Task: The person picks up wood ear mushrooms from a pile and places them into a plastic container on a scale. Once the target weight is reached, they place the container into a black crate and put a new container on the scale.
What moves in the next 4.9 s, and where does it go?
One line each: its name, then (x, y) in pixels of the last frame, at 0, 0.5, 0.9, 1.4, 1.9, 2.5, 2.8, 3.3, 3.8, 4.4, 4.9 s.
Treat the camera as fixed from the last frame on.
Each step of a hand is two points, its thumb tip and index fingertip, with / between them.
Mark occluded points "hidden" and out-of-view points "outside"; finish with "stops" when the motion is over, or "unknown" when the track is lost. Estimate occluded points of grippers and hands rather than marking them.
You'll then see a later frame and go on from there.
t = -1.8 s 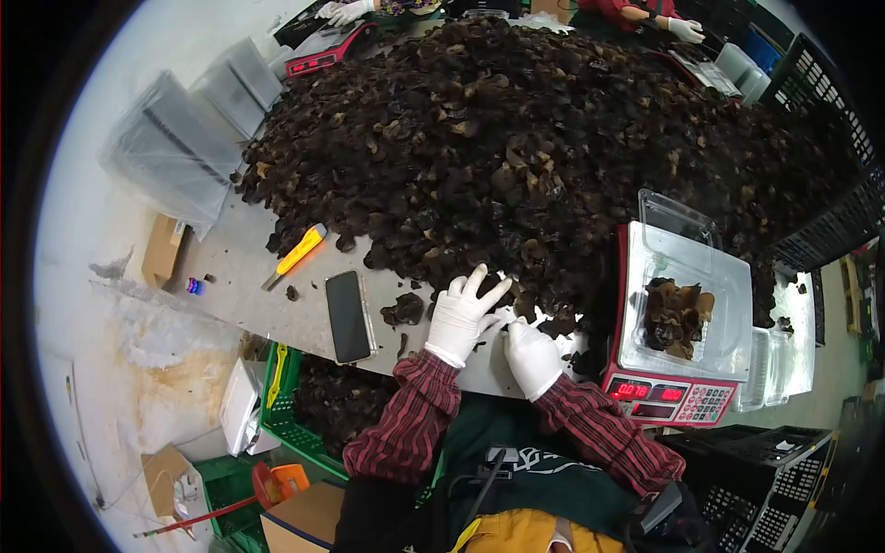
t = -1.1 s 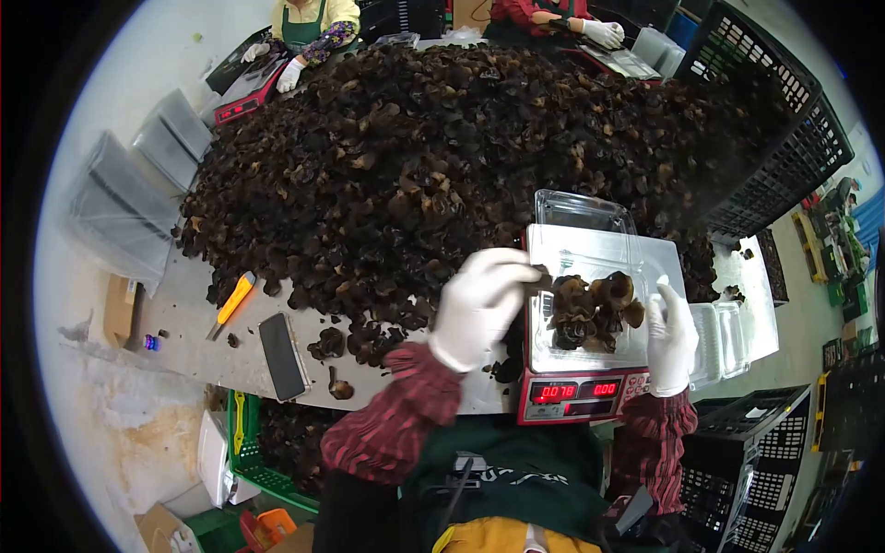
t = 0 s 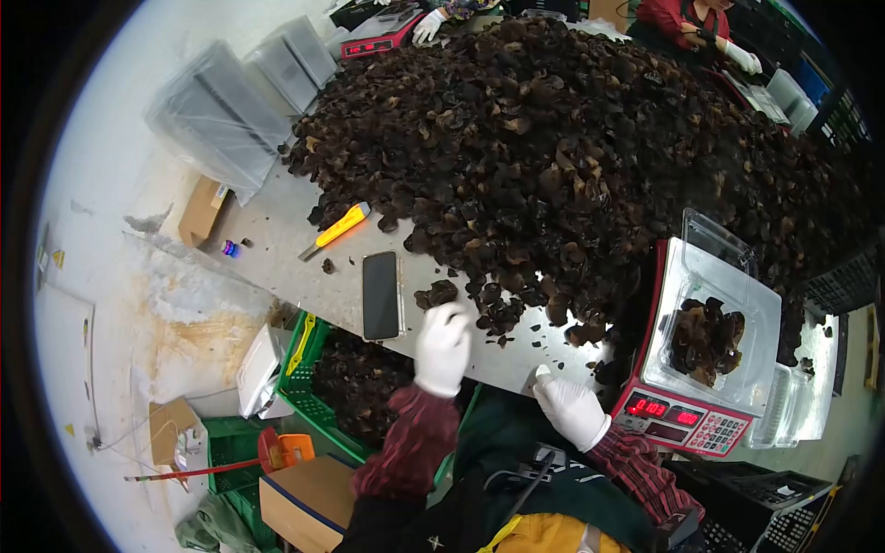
clump of wood ear mushrooms: (436, 294) (436, 294) (463, 283) (616, 280) hidden hidden hidden hidden hidden hidden hidden
left hand: (462, 328)/(468, 320) (440, 330)/(441, 317) (465, 294)/(466, 278) (613, 291)/(620, 271) (696, 289)/(706, 274) (709, 315)/(716, 300) (729, 360)/(742, 342) (637, 248)/(644, 239) (750, 373)/(765, 353) (613, 302)/(616, 296) (712, 289)/(727, 282)
right hand: (538, 393)/(544, 375) (503, 330)/(515, 288) (529, 335)/(527, 333) (729, 363)/(741, 361) (746, 373)/(748, 370) (755, 373)/(753, 372) (747, 366)/(745, 364) (761, 372)/(756, 372) (755, 369)/(760, 362) (761, 378)/(760, 378) (761, 380)/(762, 373)

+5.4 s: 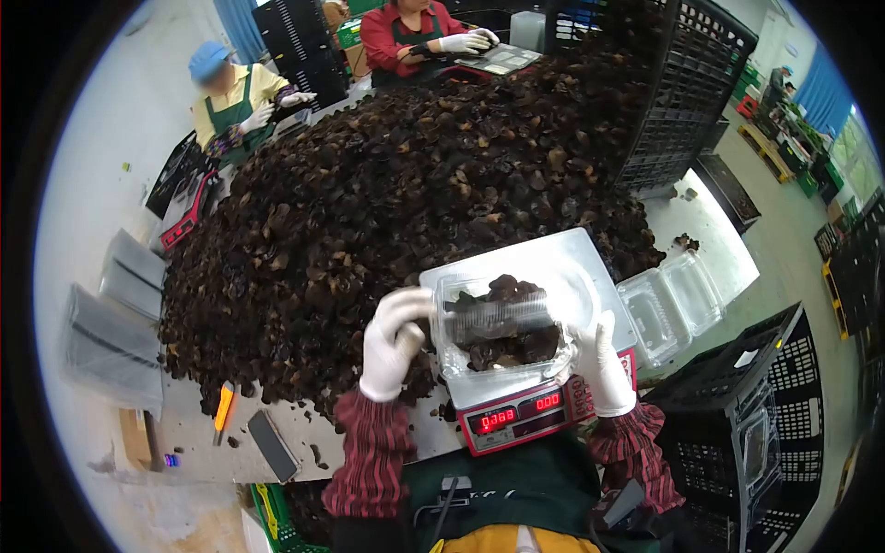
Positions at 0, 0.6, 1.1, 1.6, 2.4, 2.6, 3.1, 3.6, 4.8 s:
clear plastic clamshell container: (501, 326) (512, 333) (808, 392) (754, 453) hidden hidden hidden hidden hidden
left hand: (430, 324)/(425, 298) (457, 388)/(443, 357) (459, 383)/(458, 350) (460, 384)/(459, 365) (413, 375)/(417, 363) (389, 358)/(388, 335) (376, 327)/(369, 307) (391, 354)/(391, 351) (391, 261)/(392, 257)
right hand: (589, 321)/(558, 330) (576, 370)/(572, 329) (842, 404)/(840, 391) (765, 451)/(762, 468) (695, 356)/(700, 350) (641, 334)/(653, 331) (636, 338)/(637, 332) (652, 317)/(659, 328) (642, 311)/(636, 321)

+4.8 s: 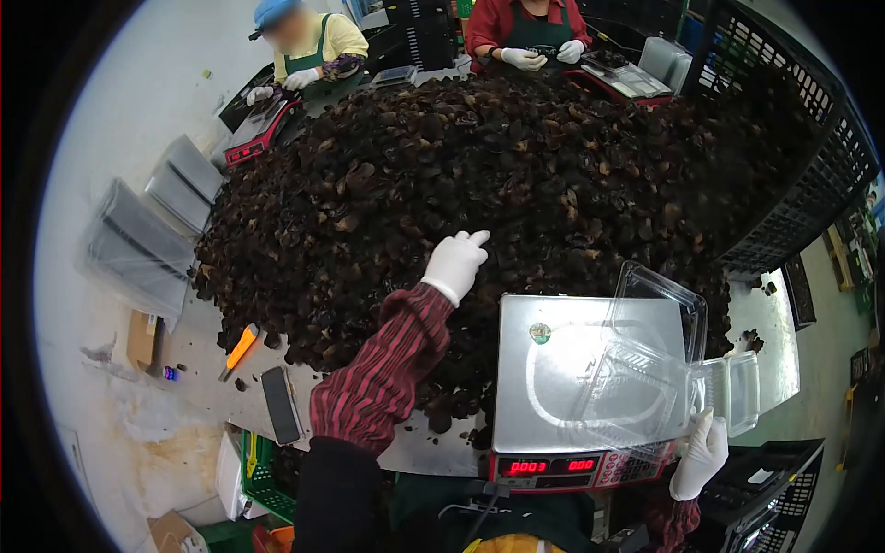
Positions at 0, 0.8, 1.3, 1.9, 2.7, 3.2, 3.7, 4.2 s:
clear plastic clamshell container: (643, 362) (624, 365) (612, 375) (612, 375) (633, 345) (594, 361) stops
handful of wood ear mushrooms: hidden hidden hidden (454, 393) (605, 374) (582, 392) (572, 405) (587, 413)
left hand: (472, 265)/(474, 261) (306, 472)/(303, 456) (426, 383)/(425, 370) (443, 425)/(445, 412) (618, 444)/(636, 428) (437, 365)/(438, 329) (407, 378)/(415, 368) (437, 369)/(442, 358)
right hand: (704, 414)/(693, 418) (678, 399)/(682, 390) (540, 454)/(540, 448) (463, 369)/(463, 367) (653, 412)/(665, 398) (663, 401)/(670, 392) (569, 379)/(566, 363) (646, 352)/(641, 349)

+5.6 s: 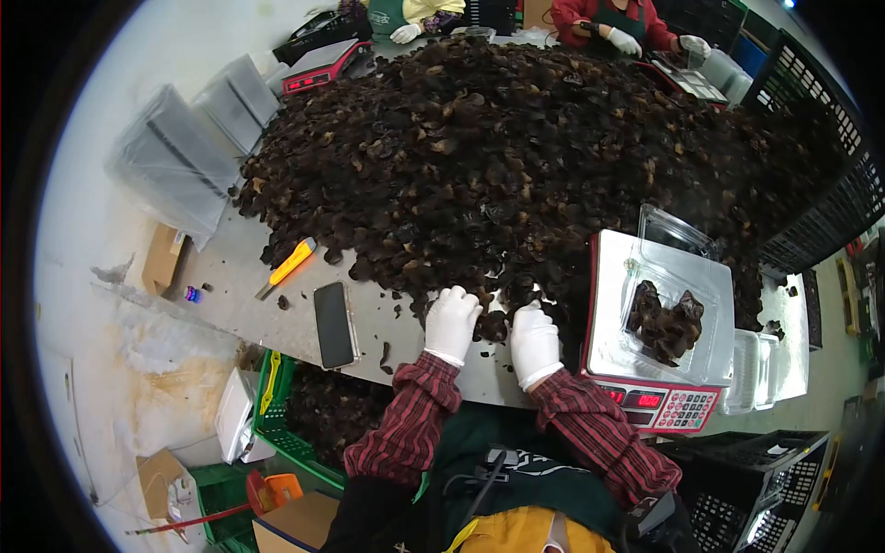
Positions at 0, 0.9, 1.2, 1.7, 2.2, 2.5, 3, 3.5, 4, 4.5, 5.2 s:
left hand: (481, 312)/(475, 302) (514, 295)/(527, 282) (552, 324)/(578, 304) (650, 310)/(677, 291) (532, 335)/(527, 309) (501, 344)/(503, 336) (539, 277)/(548, 270) (675, 320)/(688, 289) (514, 189)/(516, 179) (651, 308)/(664, 282) (529, 251)/(534, 244)
right hand: (521, 322)/(532, 307) (722, 340)/(733, 331) (710, 352)/(723, 347) (698, 338)/(694, 337) (711, 335)/(705, 341) (707, 339)/(699, 346) (704, 340)/(701, 341) (684, 325)/(700, 299) (711, 338)/(719, 326) (713, 342)/(713, 335) (714, 344)/(711, 341)

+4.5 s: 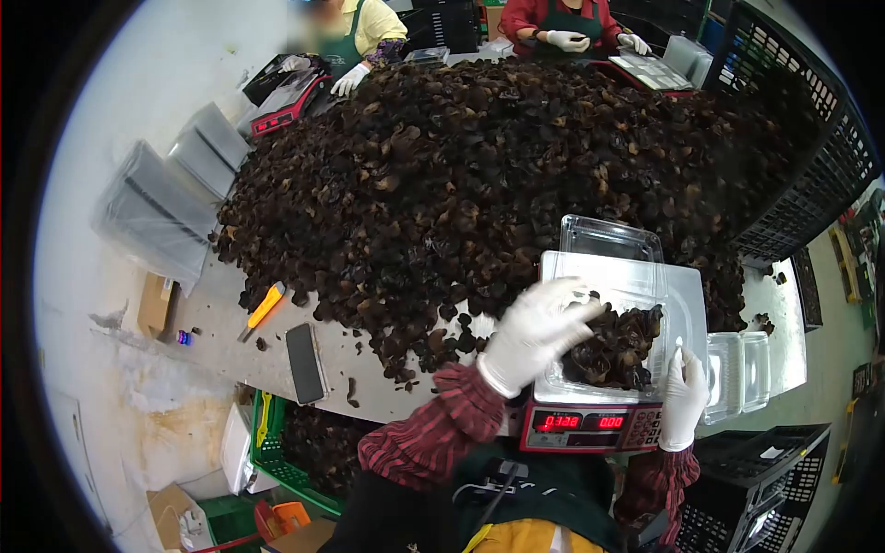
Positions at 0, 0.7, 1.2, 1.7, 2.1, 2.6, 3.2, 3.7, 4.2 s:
brown wood ear mushroom piece: hidden (480, 283) (623, 322) (577, 313) (345, 402) hidden hidden hidden hidden
left hand: (585, 336)/(597, 307) (466, 284)/(471, 276) (604, 332)/(624, 322) (563, 317)/(577, 298) (343, 410)/(348, 395) (457, 356)/(459, 350) (386, 272)/(402, 253) (447, 232)/(472, 201) (579, 314)/(612, 300)

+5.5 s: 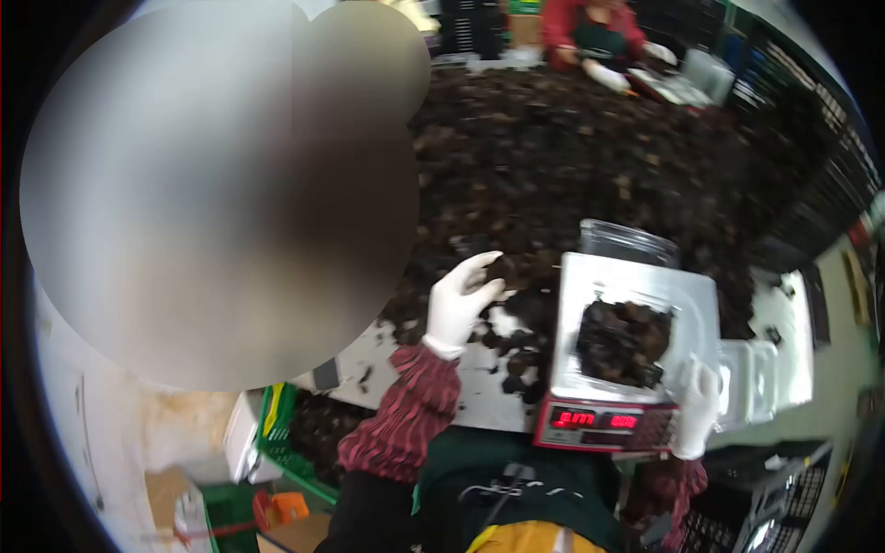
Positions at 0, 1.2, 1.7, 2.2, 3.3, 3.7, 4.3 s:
clear plastic clamshell container: (625, 321) (635, 337) (626, 334) (782, 464) hidden hidden hidden
left hand: (499, 283)/(496, 256) (583, 325)/(585, 297) (561, 352)/(562, 329) (602, 384)/(603, 334) (500, 391)/(505, 372) stops
right hand: (693, 365)/(692, 362) (711, 368)/(668, 364) (656, 383)/(657, 356) (800, 508)/(802, 493) (743, 383)/(757, 361) (747, 385)/(759, 371) (673, 397)/(677, 393)

